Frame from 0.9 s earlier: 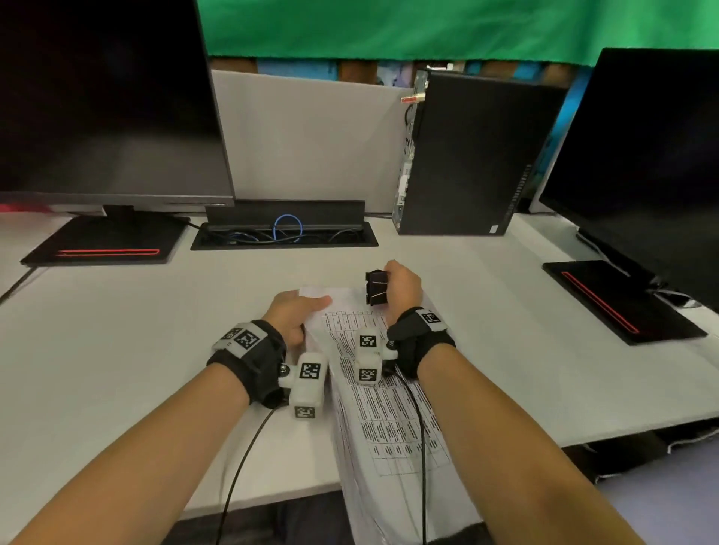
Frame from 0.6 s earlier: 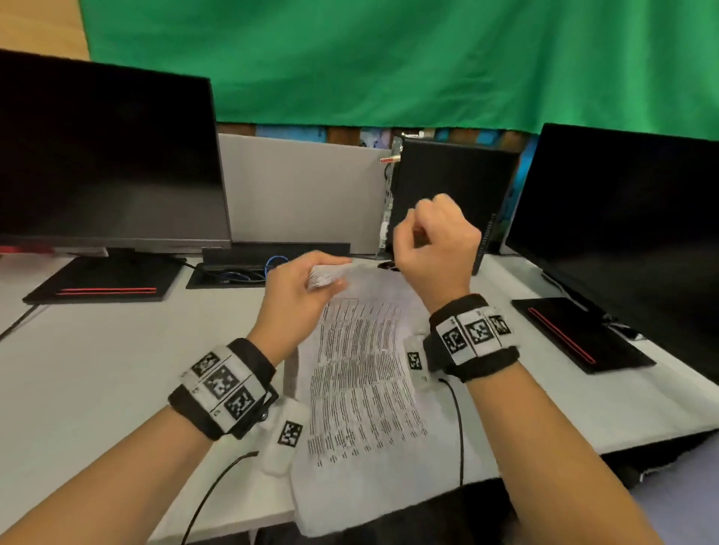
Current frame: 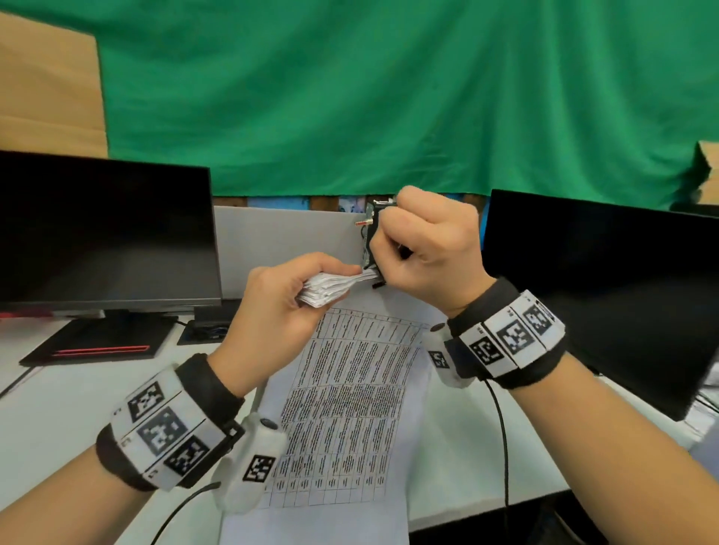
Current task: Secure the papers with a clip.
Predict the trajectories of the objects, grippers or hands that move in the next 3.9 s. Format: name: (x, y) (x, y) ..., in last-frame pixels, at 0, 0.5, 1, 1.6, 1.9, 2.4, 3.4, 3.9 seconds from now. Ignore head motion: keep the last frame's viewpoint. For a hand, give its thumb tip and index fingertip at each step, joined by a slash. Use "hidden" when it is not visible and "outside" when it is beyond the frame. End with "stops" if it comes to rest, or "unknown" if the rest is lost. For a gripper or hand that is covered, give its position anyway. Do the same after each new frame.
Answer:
stack of printed papers: (343, 402) (333, 395) (326, 388) (319, 381) (318, 367) (326, 356) (303, 360) (299, 407)
black binder clip: (377, 253) (372, 268) (359, 254) (352, 239) (361, 235) (351, 227) (308, 274) (291, 352)
left hand: (346, 292)/(359, 269) (333, 287)/(357, 263) (327, 265)/(335, 243) (319, 255)/(326, 232) (312, 238)/(317, 214) (298, 223)/(301, 198) (260, 365)/(245, 362) (250, 425)/(236, 412)
right hand: (388, 212)/(408, 245) (371, 210)/(389, 233) (339, 191)/(362, 218) (331, 147)/(354, 191) (345, 142)/(371, 186) (331, 140)/(359, 182) (347, 353)/(344, 362) (328, 427)/(351, 417)

